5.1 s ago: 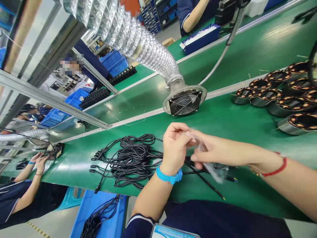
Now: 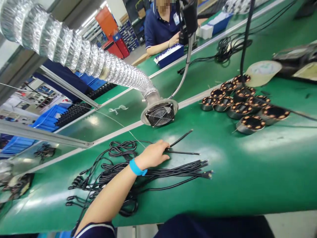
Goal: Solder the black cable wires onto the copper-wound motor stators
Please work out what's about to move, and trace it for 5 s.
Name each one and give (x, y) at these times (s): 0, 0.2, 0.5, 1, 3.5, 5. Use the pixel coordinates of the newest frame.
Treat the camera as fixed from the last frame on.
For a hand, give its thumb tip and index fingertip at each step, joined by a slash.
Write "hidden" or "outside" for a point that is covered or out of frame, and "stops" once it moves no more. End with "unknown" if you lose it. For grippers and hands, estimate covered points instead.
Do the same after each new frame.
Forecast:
black power cable: (124, 148) (121, 148) (121, 149) (123, 150) (113, 153) (113, 153)
black power cable: (181, 153) (181, 153) (176, 140) (161, 151) hidden hidden
soldering iron: hidden (316, 60) hidden hidden hidden (188, 146)
copper-wound motor stator: (250, 124) (250, 124) (250, 124) hidden hidden (182, 146)
thin silver solder wire: (130, 132) (131, 135) (131, 133) hidden (129, 151) (123, 145)
left hand: (162, 157)/(165, 150) (167, 153)/(169, 148) (170, 142)/(171, 142) (108, 155)/(117, 141) (167, 151)/(169, 153) (174, 147)/(173, 151)

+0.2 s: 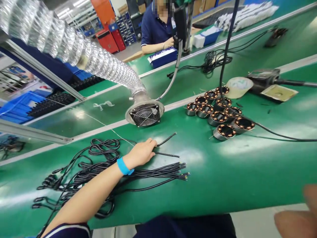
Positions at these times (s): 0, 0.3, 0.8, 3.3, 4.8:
black power cable: (105, 147) (105, 148) (108, 148) (97, 151) (97, 151)
black power cable: (166, 155) (163, 142) (147, 151) hidden hidden
soldering iron: (285, 82) hidden hidden hidden (171, 149)
copper-wound motor stator: (224, 132) (224, 132) hidden hidden (164, 148)
thin silver solder wire: (116, 134) (118, 132) hidden (113, 150) (107, 144)
left hand: (152, 155)/(155, 149) (156, 143)/(157, 144) (92, 153)/(103, 139) (152, 153)/(154, 155) (159, 149)/(157, 153)

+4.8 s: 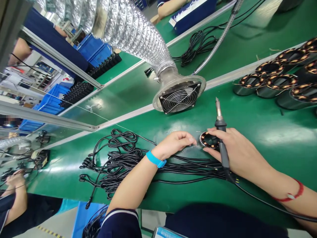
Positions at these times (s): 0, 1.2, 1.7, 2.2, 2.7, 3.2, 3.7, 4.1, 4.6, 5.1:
soldering iron: (222, 142) hidden hidden (263, 147) (232, 146) (221, 146) (232, 144) (245, 163) (239, 164) (244, 165)
thin silver solder wire: (134, 134) (134, 126) (134, 126) (134, 126) (137, 127) (139, 132) (138, 132) (138, 131) (140, 129) (140, 130)
left hand: (198, 140)/(195, 144) (200, 166)/(197, 163) (196, 153)/(196, 148) (200, 161)/(199, 161) (196, 153)/(194, 152) (198, 147)/(192, 151) (196, 143)/(192, 145) (191, 136)/(191, 139) stops

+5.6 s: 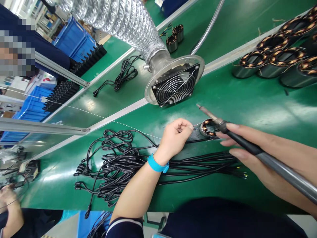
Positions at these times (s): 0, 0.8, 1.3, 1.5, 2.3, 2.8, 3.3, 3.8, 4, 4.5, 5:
black power cable: (118, 140) (115, 142) (113, 145) (113, 145) (120, 143) (121, 142) (122, 142) (120, 143) stops
soldering iron: (245, 143) (218, 138) (223, 136) (228, 136) (262, 166) (259, 167) (261, 162) (237, 145) (232, 141) (231, 143) (229, 140)
thin silver solder wire: (134, 128) (134, 128) (136, 120) (135, 125) (139, 128) (140, 128) (140, 128) (139, 127) (138, 128) (143, 117) (139, 126)
left hand: (193, 126)/(192, 130) (191, 130)/(189, 132) (195, 134)/(195, 137) (193, 134)/(194, 139) (193, 132)/(195, 137) (194, 132)/(196, 137) (195, 132)/(196, 136) (195, 132)/(197, 136) (197, 133)/(198, 136) (201, 136)/(206, 137) (193, 135)/(196, 138)
right hand: (232, 148)/(219, 127) (202, 132)/(196, 121) (201, 133)/(200, 119) (208, 131)/(206, 114) (238, 159)/(246, 159) (233, 159)/(239, 162) (236, 154)/(242, 154) (216, 138)/(208, 120) (212, 136)/(208, 121) (208, 135)/(205, 121) (211, 131)/(205, 119)

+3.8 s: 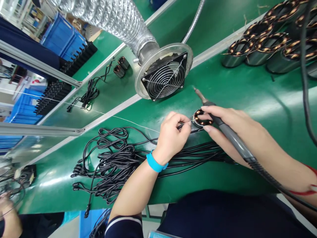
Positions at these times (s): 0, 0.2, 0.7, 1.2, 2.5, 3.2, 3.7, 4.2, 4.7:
soldering iron: (225, 131) (222, 128) (220, 129) (219, 128) (249, 154) (227, 126) (215, 126) (220, 127) (225, 120)
copper-wound motor stator: (203, 118) (202, 118) (200, 117) (201, 119) (205, 118) (204, 118) (201, 118) (203, 123) (196, 119)
thin silver solder wire: (133, 122) (132, 124) (135, 111) (133, 122) (134, 123) (132, 122) (125, 129) (126, 128) (125, 118)
left hand: (187, 122)/(189, 127) (189, 124)/(191, 126) (193, 126)/(197, 126) (186, 126)/(188, 129) (188, 127)/(190, 129) (190, 126)/(190, 129) (190, 126)/(184, 130) (203, 122)/(191, 130) (176, 113)/(179, 118)
right hand: (207, 126)/(198, 109) (203, 125)/(198, 110) (199, 124)/(196, 110) (202, 120)/(195, 108) (231, 151)/(229, 147) (205, 121)/(196, 107) (202, 121)/(192, 111) (204, 122)/(197, 111) (206, 115)/(202, 100)

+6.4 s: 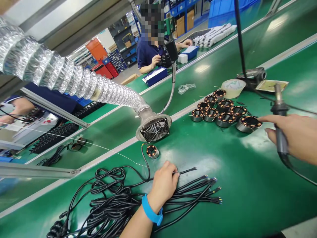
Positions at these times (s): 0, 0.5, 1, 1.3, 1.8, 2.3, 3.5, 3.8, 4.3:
black power cable: (181, 173) (176, 179) (176, 179) (176, 179) (176, 179) (177, 179) (175, 173) (178, 175) (171, 163)
soldering iron: (281, 129) (223, 154) (193, 168) (192, 169) (192, 162) (194, 163) (198, 159) (194, 161) (205, 160)
copper-wound motor stator: (249, 124) (213, 147) (186, 162) (184, 167) (186, 163) (185, 161) (180, 158) stops
thin silver solder wire: (124, 156) (124, 164) (116, 163) (116, 161) (122, 168) (121, 162) (121, 167) stops
left hand: (175, 173)/(177, 174) (174, 166)/(175, 170) (173, 168)/(174, 171) (175, 160)/(176, 164) (175, 166)/(177, 172) (179, 172)/(180, 178) (174, 166)/(178, 175) (178, 168)/(184, 182) (175, 163)/(173, 166)
right hand: (268, 133)/(255, 125) (209, 152)/(208, 148) (191, 164)/(177, 159) (184, 170)/(176, 162) (184, 168)/(178, 158) (184, 165)/(179, 155) (182, 160)/(181, 146) (181, 164)/(179, 149) (189, 156)/(184, 144)

